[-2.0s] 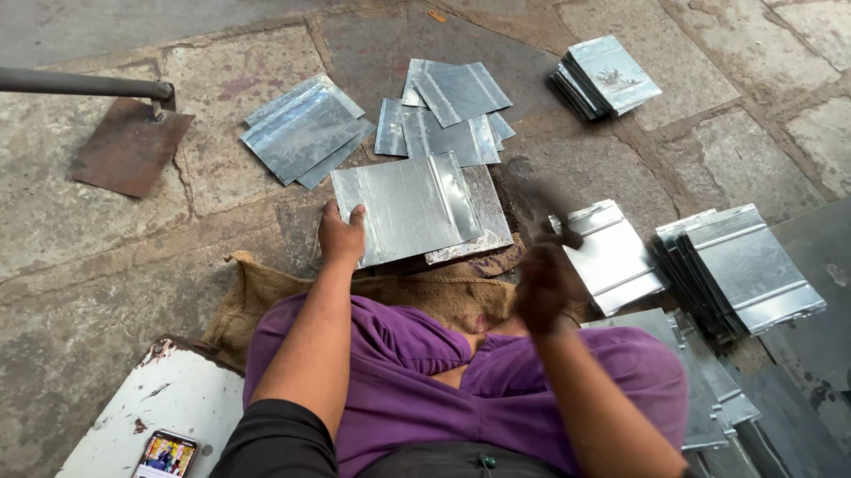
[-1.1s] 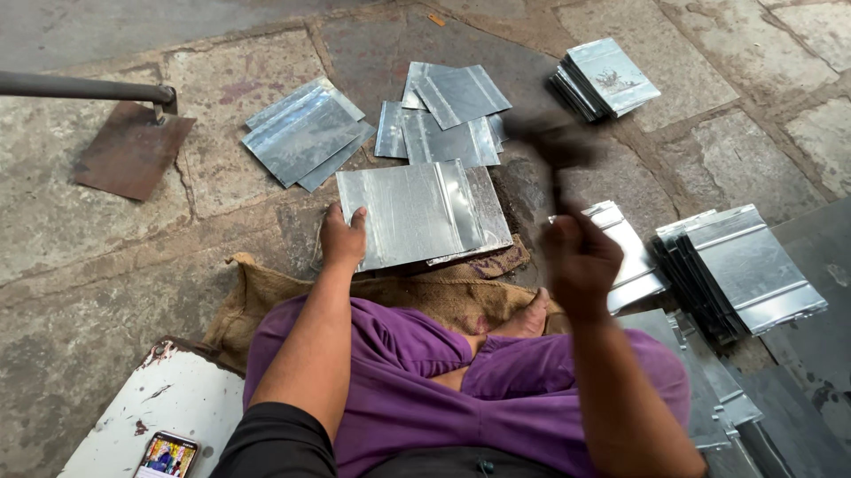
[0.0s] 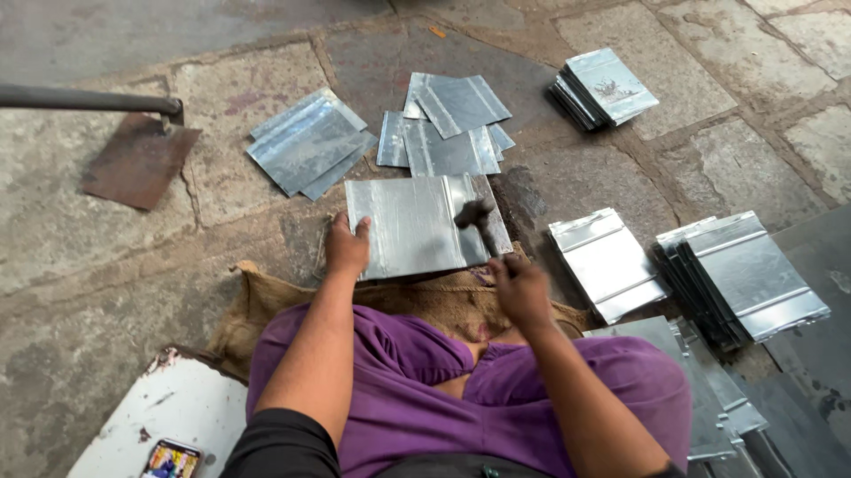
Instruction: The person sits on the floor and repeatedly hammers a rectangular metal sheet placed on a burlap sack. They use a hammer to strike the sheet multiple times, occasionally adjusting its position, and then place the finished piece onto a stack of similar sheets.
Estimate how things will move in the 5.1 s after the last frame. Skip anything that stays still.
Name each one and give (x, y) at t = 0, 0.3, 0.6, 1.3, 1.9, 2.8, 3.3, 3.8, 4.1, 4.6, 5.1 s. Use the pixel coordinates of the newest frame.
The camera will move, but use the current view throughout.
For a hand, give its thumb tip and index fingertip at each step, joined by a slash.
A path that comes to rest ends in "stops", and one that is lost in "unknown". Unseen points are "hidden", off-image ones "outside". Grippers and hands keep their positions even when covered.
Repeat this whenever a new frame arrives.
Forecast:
rectangular galvanized metal sheet: (416, 226) (418, 229) (418, 227) (419, 239) (418, 232) (423, 235) (422, 233) (425, 238) stops
dark ball-peen hammer: (488, 242) (775, 223) (479, 247) (493, 242) (490, 235) (733, 168) (525, 210) (485, 239) (690, 165) (534, 194) (488, 227)
left hand: (367, 218)/(357, 216) (369, 219)/(359, 217) (370, 219)/(360, 218) (369, 223)/(362, 220) (370, 223)/(364, 219) (372, 224)/(368, 220) (372, 223)/(368, 220) (374, 224)/(370, 221) (375, 226)/(369, 222) (374, 228)/(369, 228) (374, 228)/(369, 230)
right hand: (500, 261)/(498, 257) (727, 249)/(711, 241) (496, 262)/(495, 257) (503, 267)/(502, 262) (504, 257)/(506, 244) (705, 225)/(693, 215) (526, 243)/(530, 234) (505, 255)/(507, 247) (637, 213)/(649, 187) (538, 232)/(540, 223) (498, 255)/(501, 250)

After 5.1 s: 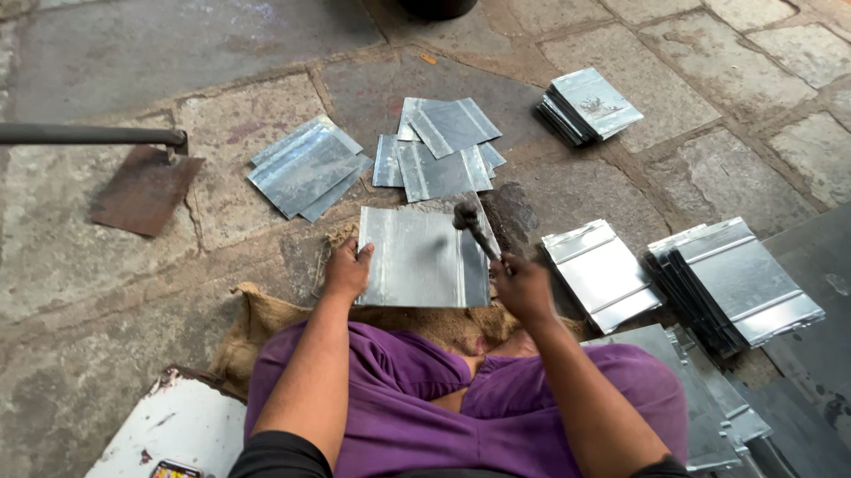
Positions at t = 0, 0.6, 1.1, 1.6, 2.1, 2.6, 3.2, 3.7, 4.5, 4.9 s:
rectangular galvanized metal sheet: (423, 258) (423, 259) (423, 264) (423, 266) (418, 256) (425, 252) (403, 240) (395, 233) (402, 233) (403, 234)
dark ball-peen hammer: (483, 242) (488, 239) (521, 239) (489, 236) (572, 209) (592, 222) (490, 245) (481, 269) (477, 278) (637, 273)
left hand: (372, 247)/(368, 248) (373, 247)/(368, 251) (372, 249)/(370, 255) (371, 251)/(370, 255) (372, 245)/(372, 240) (341, 267)/(370, 231) (358, 241)/(342, 249) (368, 239)/(336, 250) (373, 239)/(341, 251) (372, 239)/(344, 248)
right hand: (494, 269)/(497, 263) (498, 262)/(498, 258) (524, 258)/(522, 260) (498, 250)/(500, 250) (568, 227)/(554, 225) (581, 231)/(569, 234) (491, 269)/(496, 259) (477, 289)/(493, 271) (502, 293)/(506, 276) (575, 285)/(578, 263)

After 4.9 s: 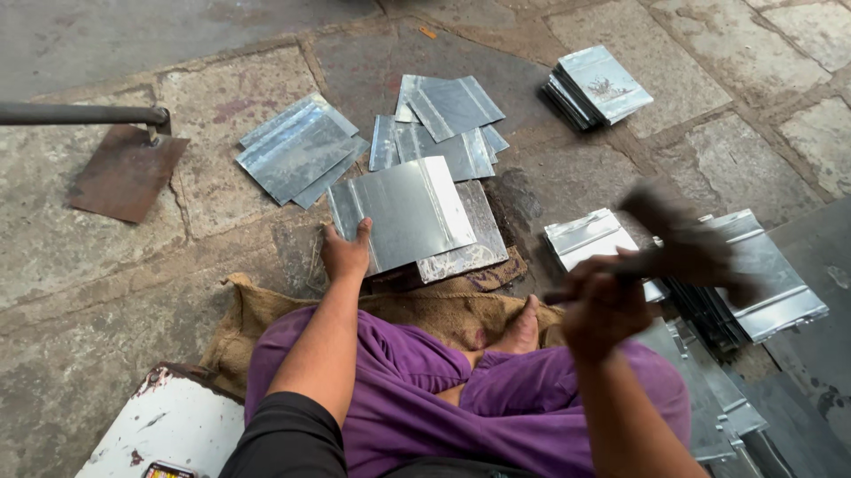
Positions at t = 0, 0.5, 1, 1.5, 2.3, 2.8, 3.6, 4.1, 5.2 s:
rectangular galvanized metal sheet: (402, 215) (403, 217) (403, 222) (404, 224) (406, 228) (405, 234) (403, 231) (406, 237) (415, 238)
dark ball-peen hammer: (645, 263) (750, 248) (568, 216) (507, 235) (683, 209) (520, 221) (507, 254) (742, 272) (518, 229)
right hand: (581, 273)/(585, 251) (626, 266)/(637, 241) (566, 253)/(564, 242) (506, 260)/(510, 254) (638, 253)/(630, 224) (530, 252)/(528, 244) (497, 275)/(497, 270) (673, 285)/(654, 266) (514, 262)/(520, 247)

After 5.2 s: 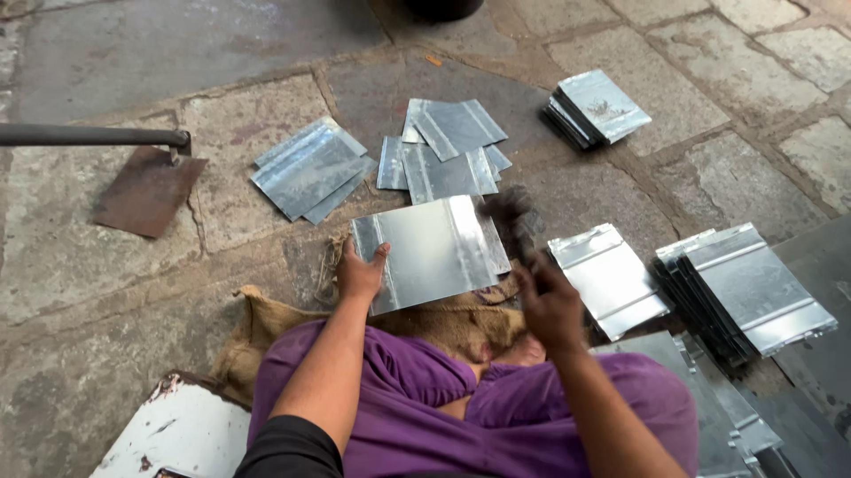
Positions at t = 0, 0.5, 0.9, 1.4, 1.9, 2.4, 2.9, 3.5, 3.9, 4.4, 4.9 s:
dark ball-peen hammer: (524, 243) (535, 260) (755, 221) (548, 223) (492, 262) (670, 272) (692, 218) (643, 202) (500, 229) (484, 245) (487, 243)
right hand: (520, 275)/(526, 261) (524, 286)/(526, 272) (681, 255)/(685, 232) (542, 268)/(546, 257) (507, 285)/(509, 278) (598, 271)/(590, 264) (619, 262)/(625, 240) (597, 248)/(603, 225) (508, 258)/(508, 252) (504, 263)/(506, 258) (506, 258)/(503, 260)

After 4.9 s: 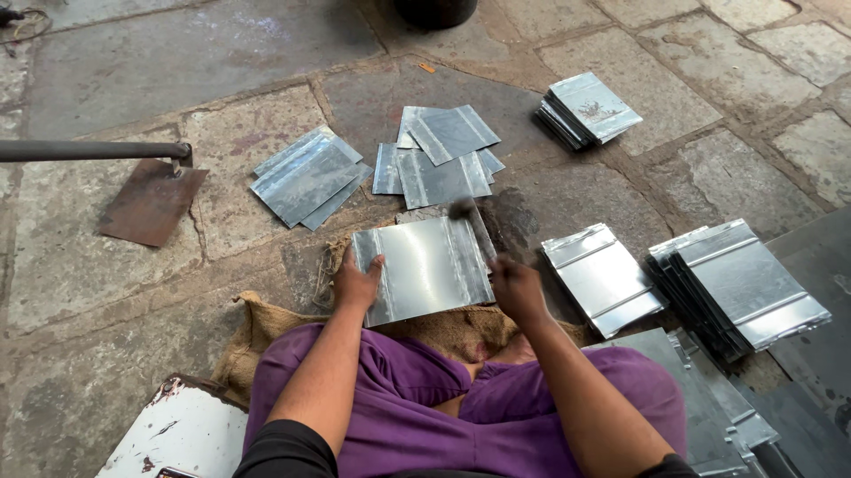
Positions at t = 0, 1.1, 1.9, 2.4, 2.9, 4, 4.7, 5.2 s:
rectangular galvanized metal sheet: (420, 270) (424, 269) (420, 267) (427, 272) (426, 272) (425, 263) (421, 260) (410, 254)
dark ball-peen hammer: (479, 242) (492, 240) (476, 254) (765, 238) (542, 195) (562, 213) (478, 258) (491, 262)
left hand: (384, 257)/(350, 244) (385, 256)/(352, 241) (383, 254)/(355, 240) (391, 260)/(360, 245) (388, 258)/(357, 243) (380, 249)/(354, 250) (374, 247)/(350, 250) (365, 242)/(345, 247)
right hand: (497, 256)/(495, 258) (508, 258)/(504, 249) (488, 273)/(492, 272) (636, 253)/(628, 230) (525, 238)/(526, 228) (533, 251)/(536, 236) (495, 279)/(497, 268) (506, 290)/(506, 283)

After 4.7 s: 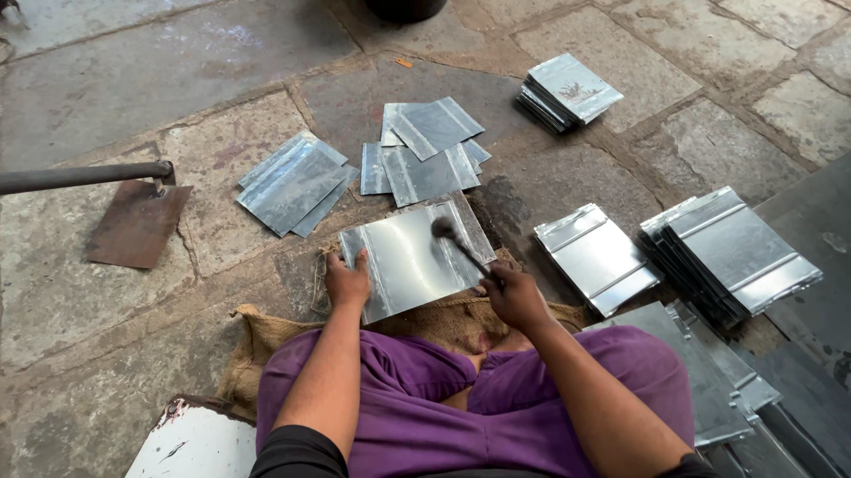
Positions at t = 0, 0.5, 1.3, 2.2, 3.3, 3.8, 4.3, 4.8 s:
rectangular galvanized metal sheet: (414, 260) (402, 255) (395, 249) (385, 228) (398, 255) (402, 257) (402, 253) (411, 262)
dark ball-peen hammer: (468, 254) (482, 257) (497, 265) (547, 215) (564, 216) (504, 236) (511, 255) (548, 222)
left hand: (365, 251)/(342, 256) (356, 247)/(337, 253) (346, 243)/(328, 250) (352, 243)/(353, 241) (365, 261)/(334, 252) (364, 261)/(332, 247) (364, 258)/(336, 245) (373, 262)/(348, 246)
right hand: (487, 273)/(488, 263) (499, 283)/(498, 277) (512, 289)/(520, 286) (545, 241)/(541, 249) (549, 259)/(549, 239) (510, 277)/(513, 262) (514, 294)/(517, 282) (533, 267)/(527, 255)

